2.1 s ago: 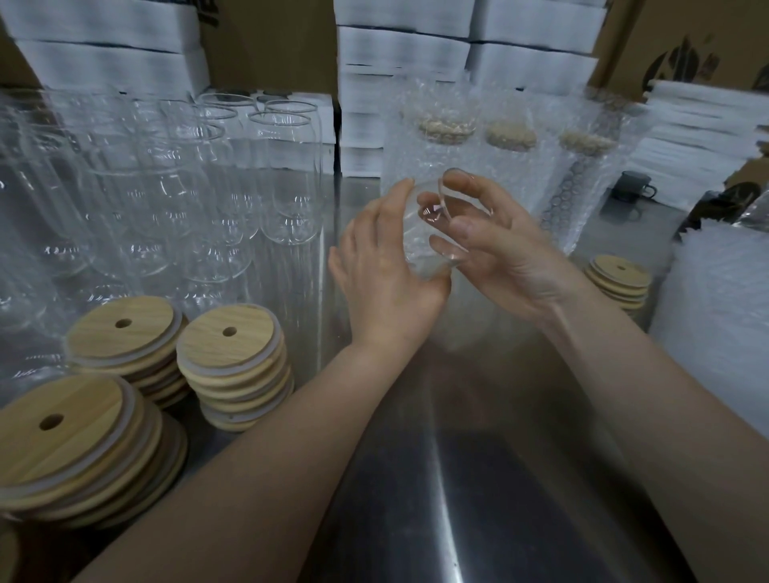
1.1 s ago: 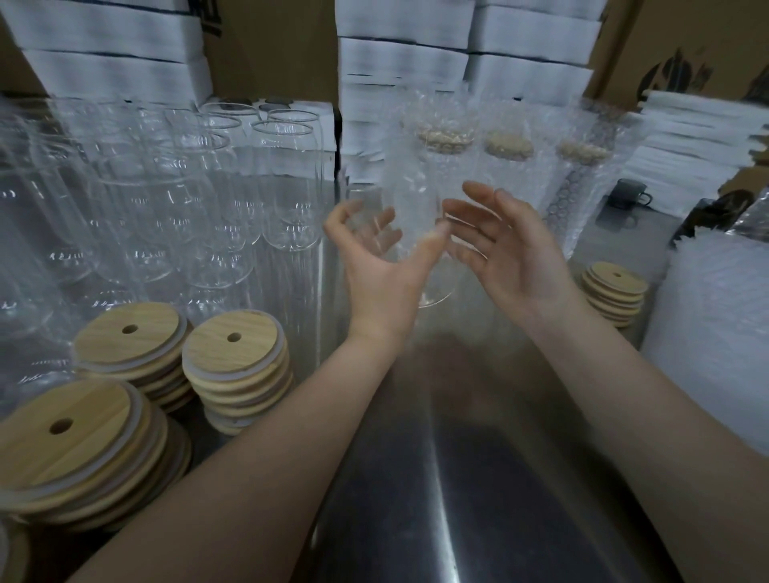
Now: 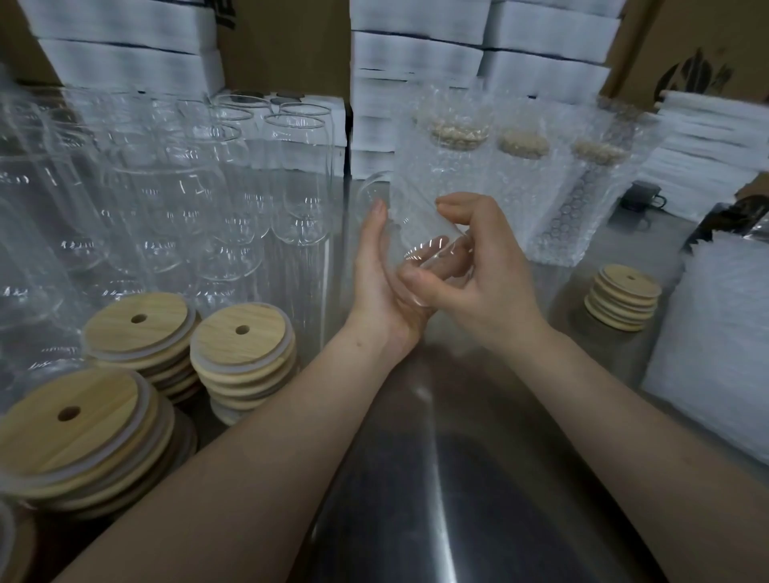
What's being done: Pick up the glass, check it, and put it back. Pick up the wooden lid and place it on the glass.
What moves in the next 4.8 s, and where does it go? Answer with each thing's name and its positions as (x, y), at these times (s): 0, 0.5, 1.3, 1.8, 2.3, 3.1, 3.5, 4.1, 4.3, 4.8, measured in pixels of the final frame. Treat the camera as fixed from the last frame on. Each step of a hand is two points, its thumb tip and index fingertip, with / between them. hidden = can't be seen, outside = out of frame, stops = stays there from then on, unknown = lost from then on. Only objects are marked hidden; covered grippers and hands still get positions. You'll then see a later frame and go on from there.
clear drinking glass: (415, 238) (398, 236) (405, 242) (414, 243) (400, 229) (414, 235) (415, 234) (421, 237) (425, 235) (388, 224)
left hand: (390, 202)/(441, 238) (359, 199)/(413, 216) (370, 206)/(443, 234) (368, 215)/(446, 229) (347, 217)/(393, 226) (388, 214)/(380, 187) (377, 217)/(385, 195) (404, 217)/(378, 191) (459, 244)/(380, 181) (428, 237)/(340, 168)
right hand: (405, 267)/(434, 214) (430, 242)/(427, 188) (390, 295)/(417, 211) (451, 219)/(442, 211) (471, 215)/(449, 218) (457, 254)/(441, 221) (454, 262)/(442, 226) (564, 253)/(589, 225) (574, 266)/(606, 253) (593, 274)/(603, 267)

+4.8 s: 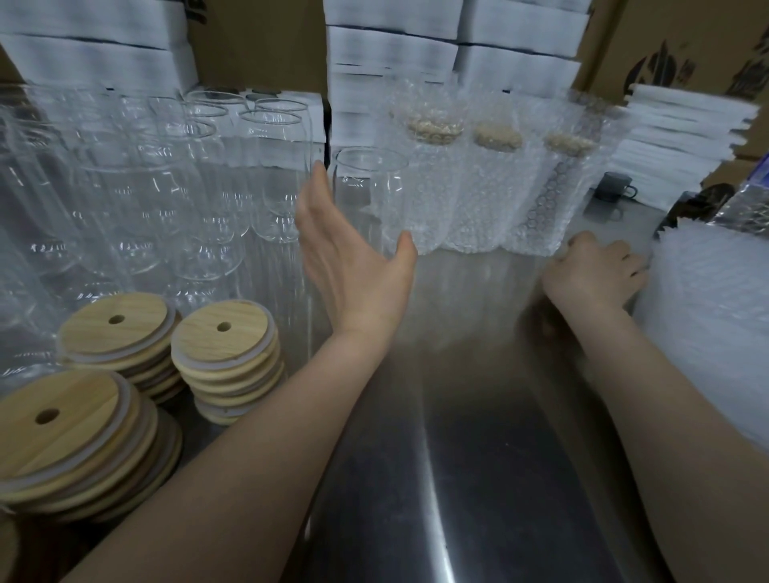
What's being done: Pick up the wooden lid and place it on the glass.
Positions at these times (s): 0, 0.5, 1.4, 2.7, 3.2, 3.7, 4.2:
round wooden lid: hidden (504, 233) (466, 246) (462, 244) (479, 247) (486, 243) (493, 239)
left hand: (407, 230)/(317, 163) (442, 267)/(456, 185) (465, 311)/(451, 216) (458, 302)/(442, 217) (462, 304)/(463, 221) (463, 300)/(469, 213) (470, 319)/(487, 232)
right hand: (568, 262)/(578, 256) (518, 200)/(504, 209) (465, 215)/(421, 230) (455, 214)/(436, 233) (480, 220)/(431, 232) (471, 223)/(428, 220) (513, 217)/(475, 212)

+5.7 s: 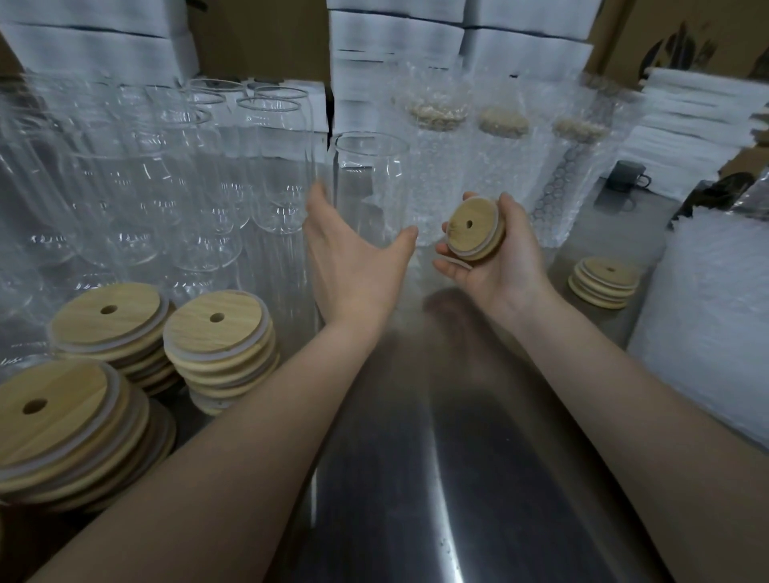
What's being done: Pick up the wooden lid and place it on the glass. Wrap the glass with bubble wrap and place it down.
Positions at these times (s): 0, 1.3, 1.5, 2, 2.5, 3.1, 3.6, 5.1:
clear drinking glass: (369, 207) (435, 220) (435, 220) (432, 219) (427, 221) (369, 203) hidden (350, 210)
round wooden lid: (473, 227) (489, 183) (487, 183) (479, 184) (473, 184) (375, 132) hidden (351, 136)
left hand: (413, 222)/(318, 181) (413, 265)/(401, 175) (410, 265)/(399, 176) (405, 268)/(397, 177) (409, 266)/(394, 178) (407, 215)/(315, 182) unknown
right hand: (496, 196)/(459, 199) (490, 178)/(484, 149) (487, 180)/(479, 150) (477, 181)/(468, 153) (475, 181)/(470, 147) (589, 158)/(583, 139) unknown

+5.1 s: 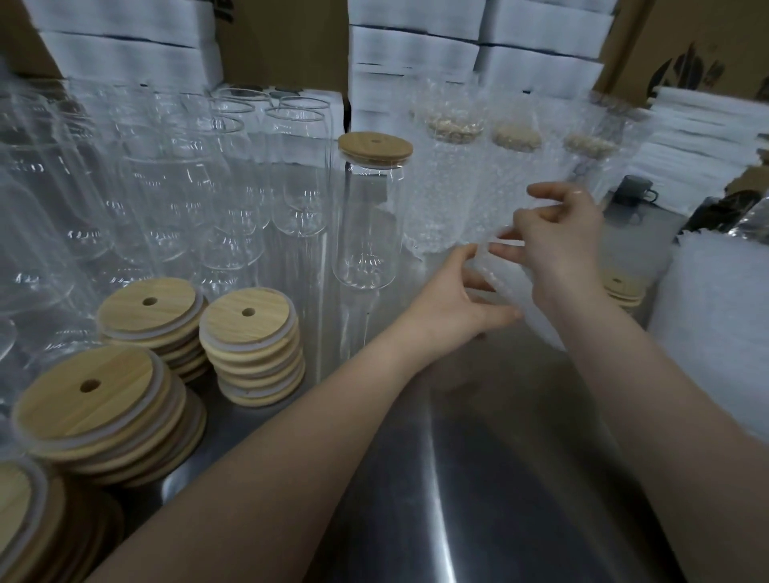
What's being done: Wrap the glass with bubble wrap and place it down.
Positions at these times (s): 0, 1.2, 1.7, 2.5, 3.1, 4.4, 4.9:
clear drinking glass: (370, 216) (370, 216) (370, 216) (370, 216) (370, 216) (429, 153) (505, 197)
round wooden lid: (375, 148) (375, 148) (375, 148) (375, 148) (375, 148) (507, 97) (565, 125)
bubble wrap bag: (519, 282) (478, 279) (484, 277) (483, 268) (488, 269) (465, 283) (476, 289)
left hand: (518, 310)/(493, 255) (452, 281)/(461, 257) (447, 268)/(469, 256) (448, 262)/(454, 269) (451, 250)/(437, 279) (432, 261)/(439, 247) (417, 239)/(424, 243)
right hand: (522, 221)/(530, 190) (453, 298)/(434, 232) (461, 280)/(445, 235) (512, 223)/(500, 219) (557, 201)/(485, 221) (433, 132)/(497, 111) (509, 156)/(547, 136)

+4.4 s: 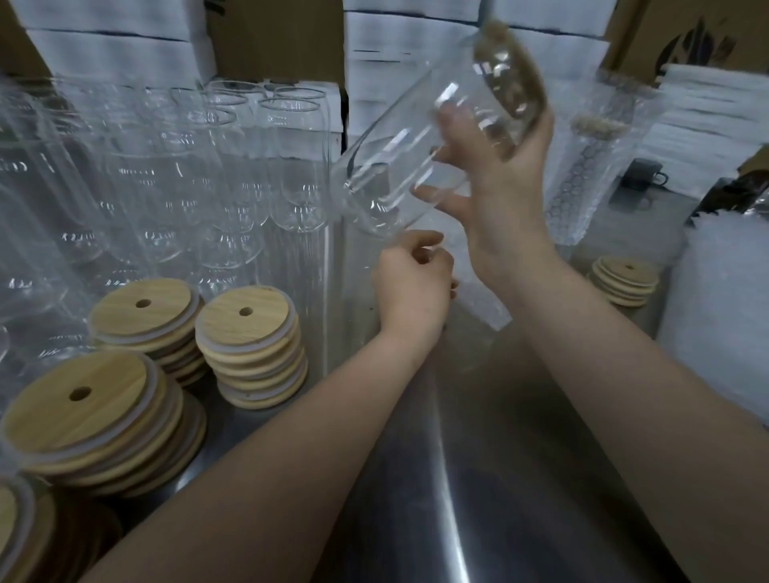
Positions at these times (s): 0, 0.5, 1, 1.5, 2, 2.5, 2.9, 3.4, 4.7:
clear drinking glass: (430, 138) (511, 182) (499, 198) (517, 198) (499, 187) (493, 188) (523, 163) (498, 192) (471, 231)
round wooden lid: (512, 75) (574, 102) (534, 120) (570, 129) (555, 125) (530, 119) (584, 84) (516, 121) (487, 156)
bubble wrap bag: (471, 274) (483, 280) (472, 270) (479, 258) (470, 254) (459, 243) (477, 230) (475, 222) (472, 213)
left hand: (436, 253)/(442, 238) (420, 230)/(427, 234) (425, 208)/(433, 217) (499, 283)/(459, 185) (497, 246)/(419, 166) (510, 245)/(408, 153) (499, 251)/(423, 176) (518, 228)/(443, 177) (467, 169)/(466, 148)
right hand: (434, 114)/(501, 91) (516, 137)/(555, 116) (468, 182)/(554, 103) (504, 161)/(589, 122) (487, 166)/(561, 126) (468, 176)/(543, 113) (511, 137)/(602, 87) (465, 180)/(541, 105) (525, 159)/(497, 143)

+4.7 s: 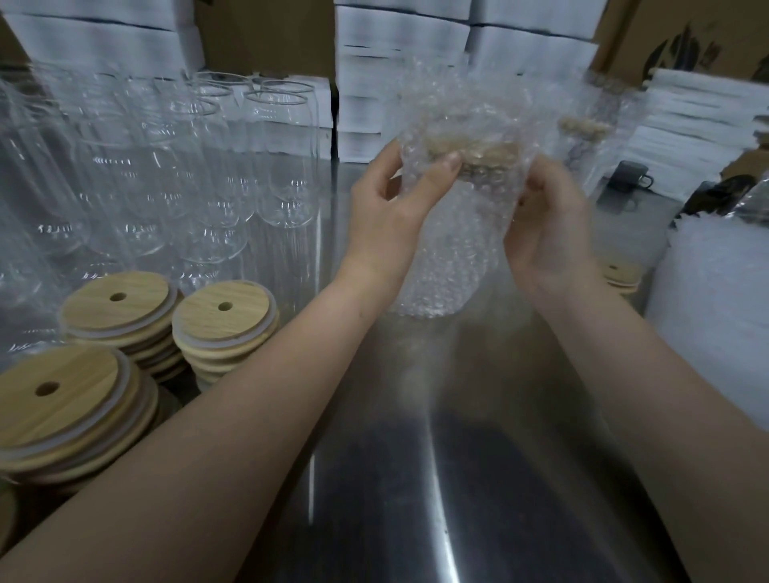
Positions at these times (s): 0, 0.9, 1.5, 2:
left hand: (452, 166)/(451, 144) (421, 146)/(417, 124) (407, 177)/(425, 159) (452, 218)/(437, 150)
right hand: (509, 157)/(483, 141) (511, 161)/(519, 139) (507, 188)/(510, 172) (487, 122)/(484, 191)

